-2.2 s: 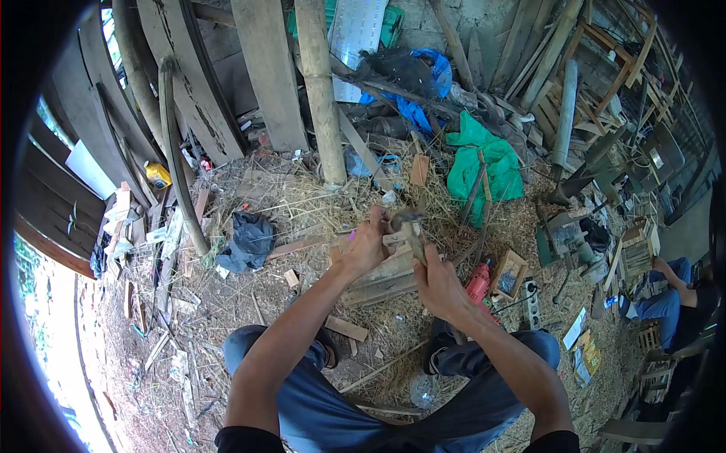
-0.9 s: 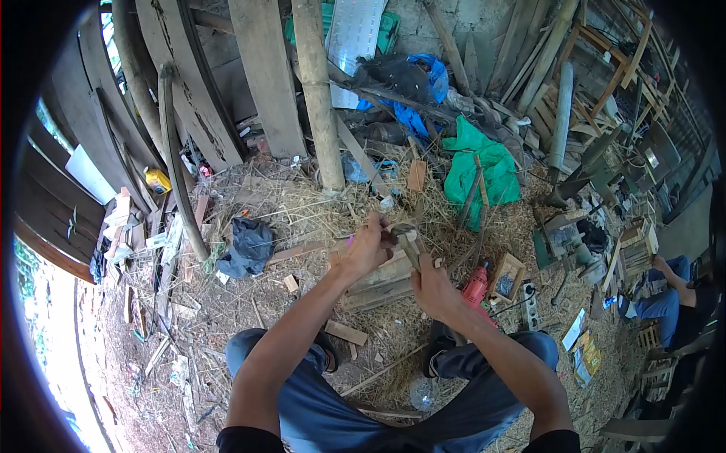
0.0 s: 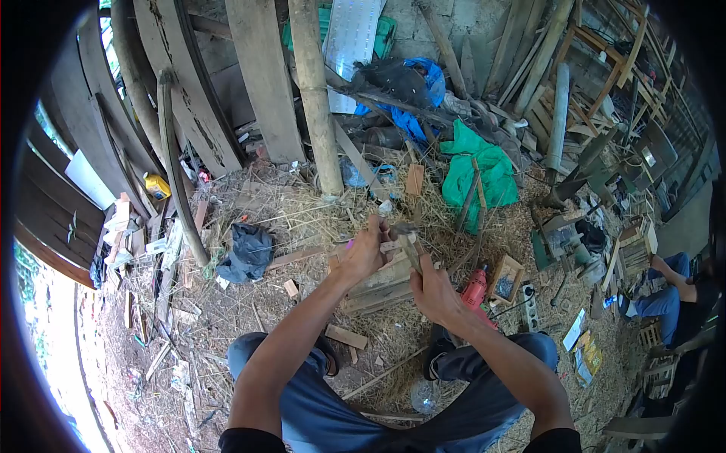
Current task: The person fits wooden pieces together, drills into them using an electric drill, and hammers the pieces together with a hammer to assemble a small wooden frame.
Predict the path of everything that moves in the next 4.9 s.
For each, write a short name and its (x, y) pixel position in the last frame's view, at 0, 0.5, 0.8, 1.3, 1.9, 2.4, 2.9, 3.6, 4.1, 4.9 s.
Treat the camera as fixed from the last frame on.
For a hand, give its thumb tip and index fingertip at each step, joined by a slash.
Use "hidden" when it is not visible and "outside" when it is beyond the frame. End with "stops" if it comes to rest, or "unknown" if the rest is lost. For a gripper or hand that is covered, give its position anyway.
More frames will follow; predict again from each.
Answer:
claw hammer with wooden handle: (413, 258) (410, 261) (422, 246) (412, 259) (414, 260) (410, 266) (414, 261) (424, 249) (488, 225) (503, 227)
small H-shaped wooden frame: (392, 250) (393, 254) (393, 250) (392, 255) (391, 254) (394, 255) (394, 253) (391, 251) (415, 213) (427, 221)
left hand: (393, 253)/(381, 227) (393, 253)/(382, 227) (387, 250)/(379, 225) (393, 256)/(380, 230) (392, 252)/(375, 228) (392, 253)/(377, 231) (391, 252)/(377, 230) (386, 248)/(378, 227) (375, 206)/(372, 202) (381, 217)/(377, 199)
right hand: (414, 274)/(421, 265) (414, 278)/(421, 274) (424, 259)/(434, 260) (414, 274)/(423, 267) (415, 275)/(424, 270) (413, 282)/(421, 274) (413, 276)/(421, 271) (424, 263)/(432, 259) (464, 227)/(473, 219) (477, 229)/(491, 217)

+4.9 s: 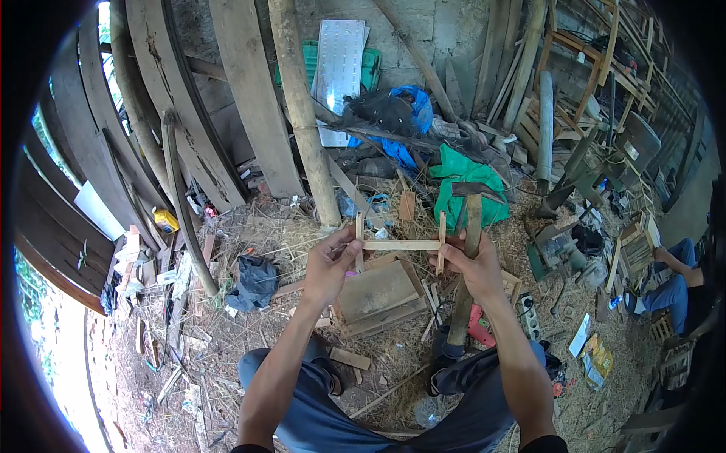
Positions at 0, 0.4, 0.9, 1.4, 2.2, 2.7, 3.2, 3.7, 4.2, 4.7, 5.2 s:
claw hammer with wooden handle: (471, 243) (469, 246) (448, 256) (457, 253) (466, 244) (459, 245) (483, 239) (483, 239) (484, 238) (480, 238) (478, 236)
small H-shaped wooden frame: (400, 245) (400, 246) (392, 224) (385, 242) (403, 272) (406, 278) (421, 242) (421, 235) (416, 237) (411, 237) (408, 236)
left hand: (361, 244)/(358, 229) (361, 240)/(360, 227) (351, 232)/(357, 224) (381, 239)/(384, 235) (410, 268)/(403, 262) (420, 273)/(412, 266) (383, 250)/(387, 247) (380, 242)/(383, 239) (375, 239)/(377, 227) (374, 240)/(370, 222) (372, 238)/(367, 222)
right hand: (446, 248)/(459, 236) (445, 249)/(456, 239) (424, 255)/(426, 250) (430, 249)/(445, 246) (439, 242)/(453, 235) (431, 251)/(449, 241) (459, 226)/(469, 223) (464, 222)/(473, 224) (462, 223)/(472, 224) (456, 228)/(469, 227) (453, 231)/(467, 228)

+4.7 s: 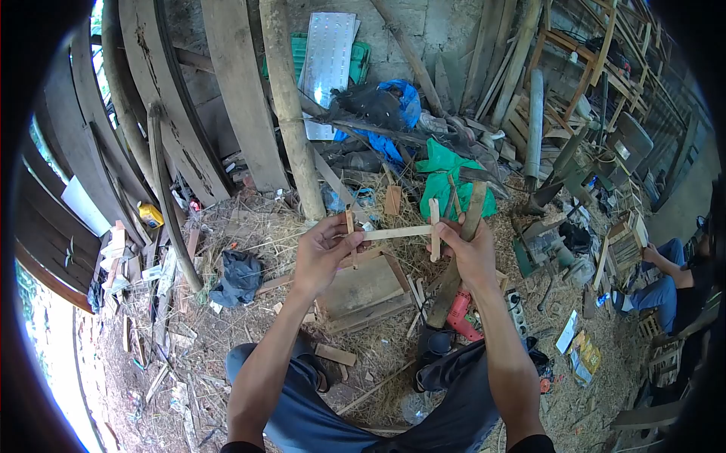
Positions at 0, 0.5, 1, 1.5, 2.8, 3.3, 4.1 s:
claw hammer with wooden handle: (467, 233) (465, 232) (467, 233) (447, 235) (377, 272) (378, 265) (413, 244)
small H-shaped wooden frame: (396, 232) (393, 231) (395, 218) (383, 223) (356, 268) (358, 265) (362, 248)
left hand: (357, 235)/(353, 217) (355, 232)/(351, 216) (348, 228)/(347, 208) (349, 230)/(343, 205) (354, 272)/(349, 260) (351, 269)/(347, 259) (344, 241)/(343, 238)
right hand: (442, 223)/(456, 222) (439, 226)/(454, 224) (437, 227)/(457, 222) (425, 230)/(439, 230) (375, 280)/(383, 275) (378, 278)/(384, 274) (399, 256)/(411, 251)

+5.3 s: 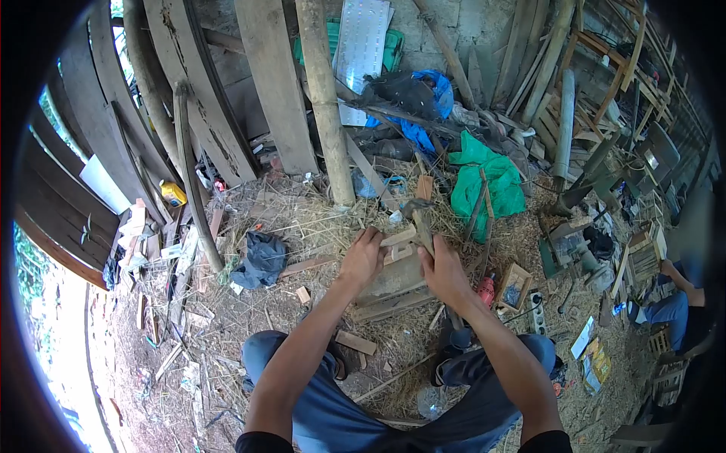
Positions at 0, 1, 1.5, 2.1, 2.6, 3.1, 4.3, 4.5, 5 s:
claw hammer with wooden handle: (427, 241) (410, 261) (412, 250) (408, 262) (411, 258) (465, 234) (460, 238) stops
small H-shaped wooden frame: (398, 246) (387, 255) (389, 250) (388, 255) (391, 252) (416, 235) (430, 254) (431, 255) (436, 256)
left hand: (385, 248)/(383, 237) (386, 253)/(379, 240) (385, 252)/(377, 243) (383, 254)/(378, 244) (382, 252)/(379, 242) (395, 230)/(400, 210) (425, 239)/(424, 231) (424, 239)/(423, 229) (419, 229)/(424, 215)
right hand: (421, 256)/(430, 252) (408, 272)/(416, 271) (409, 262)/(418, 259) (408, 270)/(416, 267) (411, 271)/(419, 269) (438, 243)/(451, 231) (428, 252)/(452, 237) stops

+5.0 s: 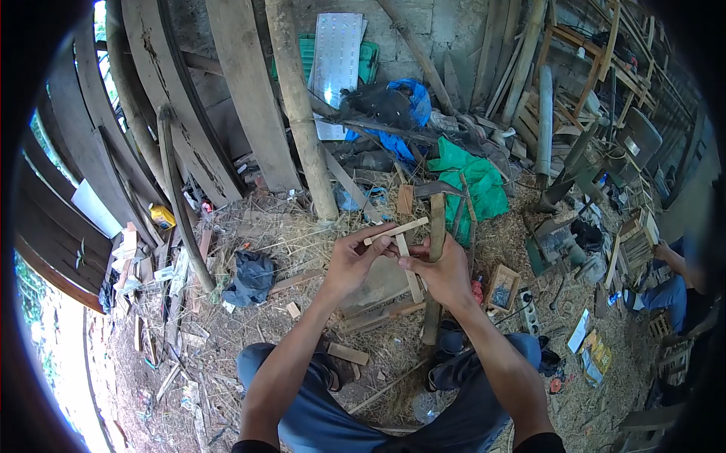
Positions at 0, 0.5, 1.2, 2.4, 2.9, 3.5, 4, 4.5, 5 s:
claw hammer with wooden handle: (437, 247) (441, 238) (392, 287) (403, 295) stops
small H-shaped wooden frame: (407, 265) (384, 250) (357, 216) (396, 217) (395, 220) (393, 215) (398, 219) (394, 212) (381, 201)
left hand: (388, 240)/(393, 225) (356, 221)/(360, 215) (311, 215)/(309, 220) (350, 223)/(354, 207) (351, 226)/(357, 212) (349, 223)/(345, 198) (357, 239)/(356, 213) (352, 230)/(350, 207) (333, 217)/(334, 212)
right hand: (403, 262)/(425, 245) (418, 238)/(428, 240) (396, 285)/(398, 272) (441, 216)/(430, 208) (440, 218)/(431, 211) (437, 217)/(440, 193) (440, 223)/(441, 196) (437, 222)/(437, 200) (434, 222)/(436, 201)

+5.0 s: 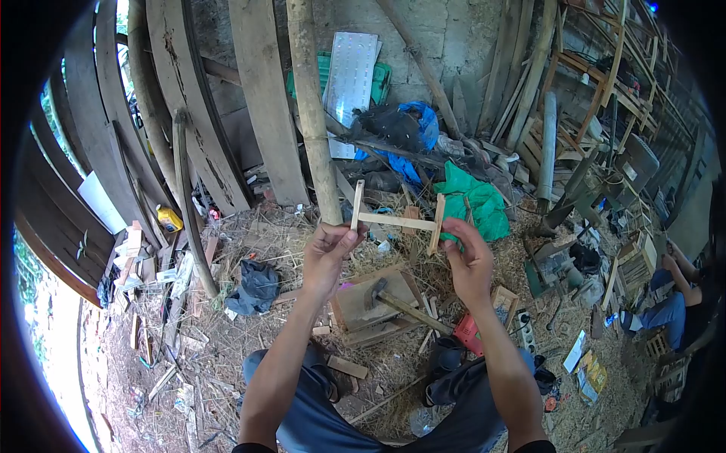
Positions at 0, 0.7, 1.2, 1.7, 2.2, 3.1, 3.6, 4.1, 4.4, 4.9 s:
small H-shaped wooden frame: (396, 221) (400, 238) (402, 246) (401, 249) (398, 249) (396, 247) (389, 251) (399, 238) (399, 237) (385, 242)
left hand: (350, 233)/(351, 228) (362, 239)/(358, 232) (366, 246)/(363, 239) (364, 246)/(365, 242) (366, 247)/(363, 241) (360, 242)/(357, 235) (357, 253)/(359, 245) (359, 243)/(357, 231) (357, 241)/(355, 227) (357, 236)/(349, 225)
right hand: (443, 243)/(446, 224) (440, 242)/(445, 223) (437, 254)/(434, 237) (435, 256)/(434, 238) (439, 247)/(433, 239) (434, 255)/(426, 243) (424, 262)/(422, 239) (441, 246)/(438, 230) (437, 246)/(435, 231) (422, 258)/(420, 243)

